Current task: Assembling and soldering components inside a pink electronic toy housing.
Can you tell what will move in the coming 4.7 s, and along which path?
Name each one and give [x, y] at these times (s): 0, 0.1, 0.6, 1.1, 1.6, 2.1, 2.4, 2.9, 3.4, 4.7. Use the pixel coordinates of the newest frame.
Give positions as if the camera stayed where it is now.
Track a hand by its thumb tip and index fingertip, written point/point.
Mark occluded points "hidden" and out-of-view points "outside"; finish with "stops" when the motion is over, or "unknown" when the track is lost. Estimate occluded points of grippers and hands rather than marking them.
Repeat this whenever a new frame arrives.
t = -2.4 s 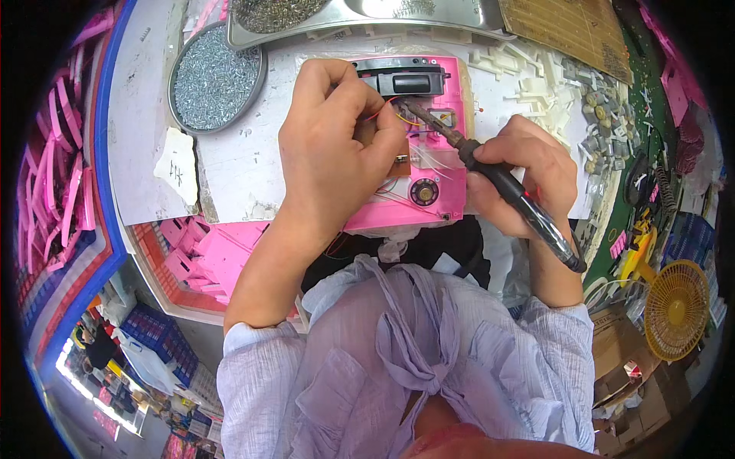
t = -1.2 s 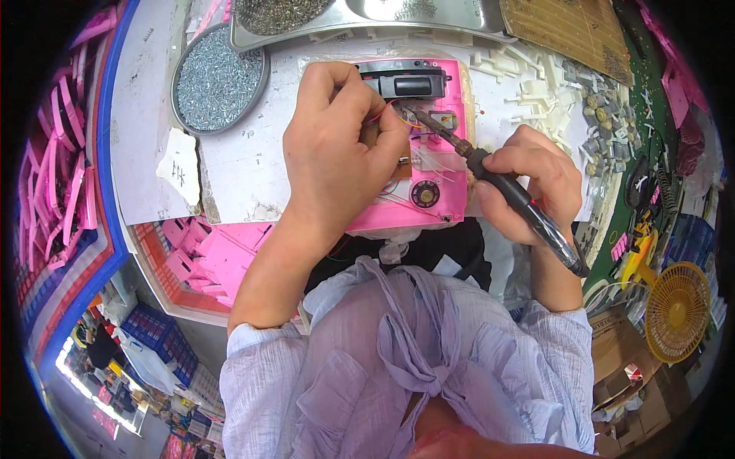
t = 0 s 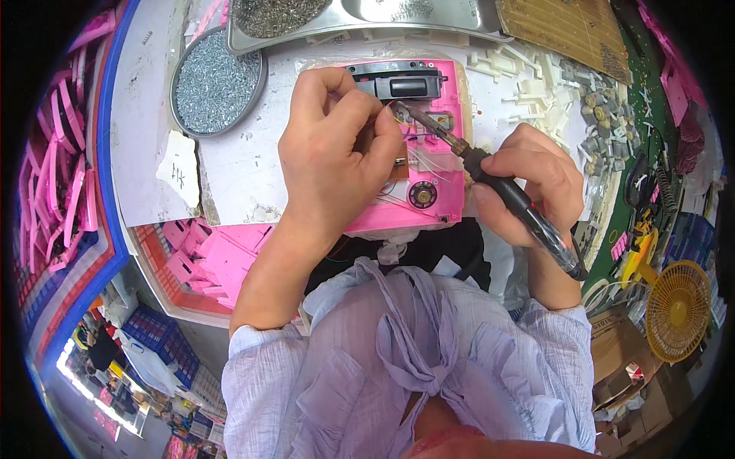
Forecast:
black soldering iron: [494, 180] [493, 180] [491, 184] [496, 190] [498, 187] [505, 187] [585, 180] [528, 164] [524, 224] [537, 224]
left hand: [382, 113]/[374, 113] [383, 113]/[376, 113] [381, 113]/[376, 110] [384, 110]/[377, 113] [383, 110]/[376, 113] [378, 113]/[373, 108] [416, 183]/[430, 160] [412, 156]/[415, 147] [399, 180]/[409, 168] [400, 184]/[417, 172]
right hand: [476, 181]/[490, 157] [473, 179]/[488, 156] [466, 177]/[476, 163] [475, 183]/[487, 173] [476, 183]/[491, 170] [483, 181]/[502, 169] [569, 198]/[595, 159] [495, 173]/[514, 135] [499, 222]/[508, 206] [518, 225]/[529, 204]

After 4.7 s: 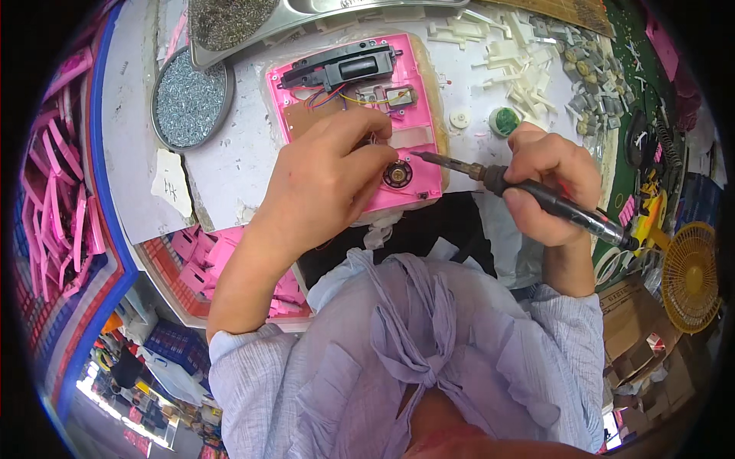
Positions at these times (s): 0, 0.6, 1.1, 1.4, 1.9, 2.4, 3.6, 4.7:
black soldering iron: [523, 189] [522, 190] [510, 197] [509, 195] [586, 186] [676, 231] hidden hidden
left hand: [375, 166]/[389, 152] [381, 162]/[386, 149] [380, 164]/[390, 148] [381, 165]/[390, 150] [374, 166]/[383, 151] [360, 164]/[376, 148] [366, 169]/[380, 146] [367, 131]/[381, 91]
right hand: [503, 194]/[510, 169] [501, 192]/[508, 170] [485, 197]/[491, 180] [482, 195]/[487, 178] [584, 191]/[587, 169] [685, 229]/[684, 232] [405, 181]/[421, 175] [408, 96]/[434, 94]

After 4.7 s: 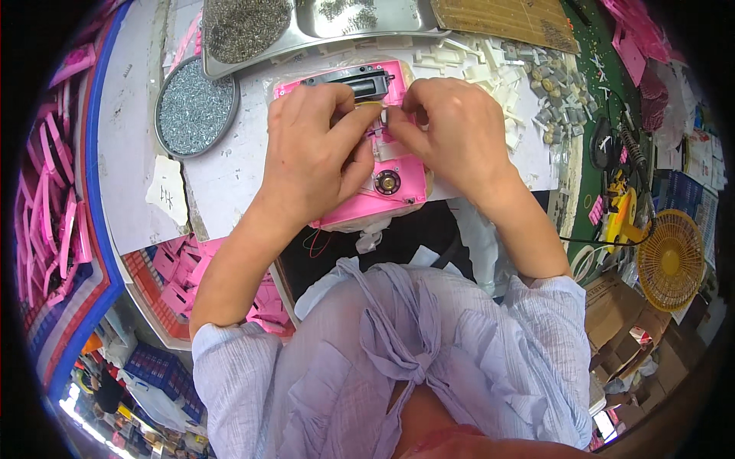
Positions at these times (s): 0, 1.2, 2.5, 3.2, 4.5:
pink plastic back cover: hidden hidden [632, 56] [315, 44] [353, 140]
left hand: [360, 145]/[374, 110] [363, 122]/[374, 96] [364, 136]/[361, 121] [332, 160]/[337, 107] [320, 203]/[293, 156]
right hand: [395, 115]/[417, 113] [586, 23]/[596, 25] [629, 31]/[633, 41] [459, 98]/[475, 14] [422, 188]/[393, 142]

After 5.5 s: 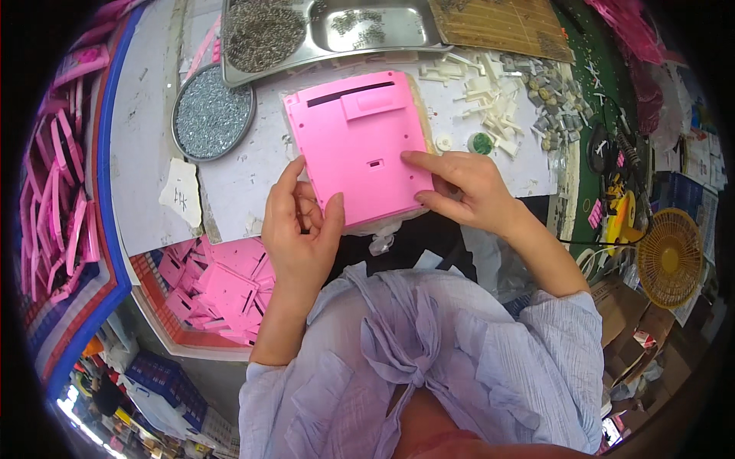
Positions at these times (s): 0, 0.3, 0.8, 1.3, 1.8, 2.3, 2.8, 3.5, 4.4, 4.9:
left hand: [334, 197]/[301, 157] [331, 201]/[310, 164] [225, 133]/[218, 131] [219, 128]/[215, 130] [276, 120]/[269, 129] [314, 116]/[288, 132] [220, 133]/[208, 135] [210, 121]/[203, 132] [376, 156]/[363, 158] [333, 203]/[317, 209]
right hand: [422, 197]/[406, 153] [417, 192]/[398, 152] [424, 179]/[419, 160] [219, 98]/[225, 91] [239, 73]/[240, 71] [401, 73]/[394, 69] [321, 35]/[319, 35] [194, 86]/[198, 79] [460, 158]/[454, 146] [426, 174]/[425, 150]

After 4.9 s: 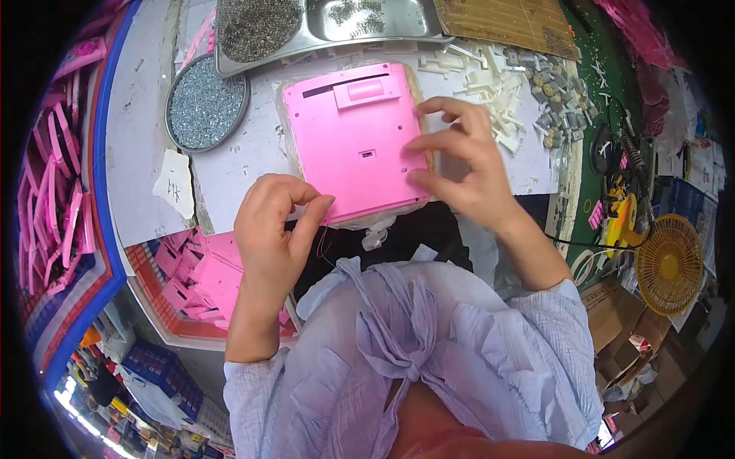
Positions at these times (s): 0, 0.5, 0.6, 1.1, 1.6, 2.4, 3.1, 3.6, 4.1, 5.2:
gray electric screwdriver: hidden hidden [438, 3] [518, 175] [563, 177] [534, 298] [551, 157] [526, 17] [548, 15] outside
left hand: [324, 196]/[307, 202] [374, 187]/[363, 187] [371, 190]/[364, 185] [360, 190]/[350, 180] [215, 101]/[210, 99] [369, 175]/[364, 170] [371, 179]/[365, 173] [373, 180]/[367, 177] [360, 173]/[363, 162] [214, 116]/[207, 116]

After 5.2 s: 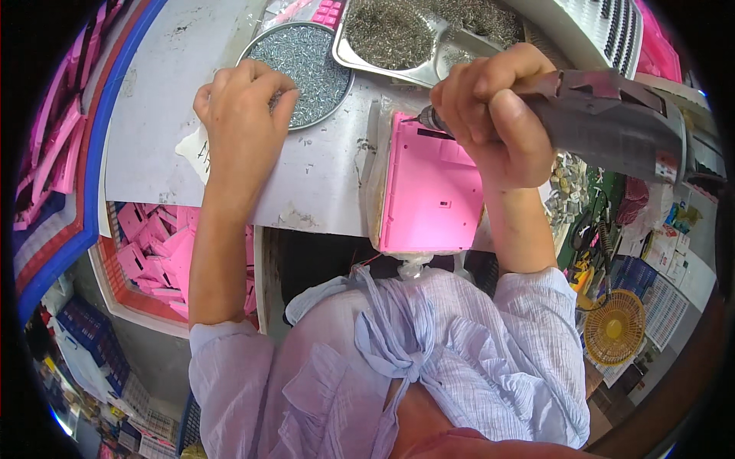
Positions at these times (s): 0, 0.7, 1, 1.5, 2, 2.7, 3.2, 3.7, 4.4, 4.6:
pink toy housing with electronics: hidden hidden hidden hidden hidden hidden hidden hidden [428, 178] [175, 242]
pink plastic back cover: [434, 187] [434, 187] [434, 187] [434, 187] [434, 187] [434, 187] [434, 187] [434, 187] [428, 174] [171, 238]
gray electric screwdriver: [574, 124] [561, 151] [597, 219] [566, 304] [520, 269] [532, 335] [596, 316] [603, 210] [640, 298] [647, 262]
left hand: [293, 94]/[283, 90] [299, 96]/[291, 93] [356, 165]/[356, 155] [383, 219]/[380, 213] [367, 216]/[353, 218] [383, 238]/[415, 213] [390, 228]/[421, 205] [429, 209]/[454, 189] [410, 153]/[411, 108] [161, 267]/[151, 273]
right hand: [504, 105]/[484, 93] [433, 137]/[451, 136] [559, 217]/[526, 170] [523, 319]/[502, 255] [388, 250]/[407, 246] [433, 335]/[442, 305] [539, 312]/[526, 277] [558, 183]/[549, 187] [641, 294]/[635, 267] [643, 256]/[635, 233]

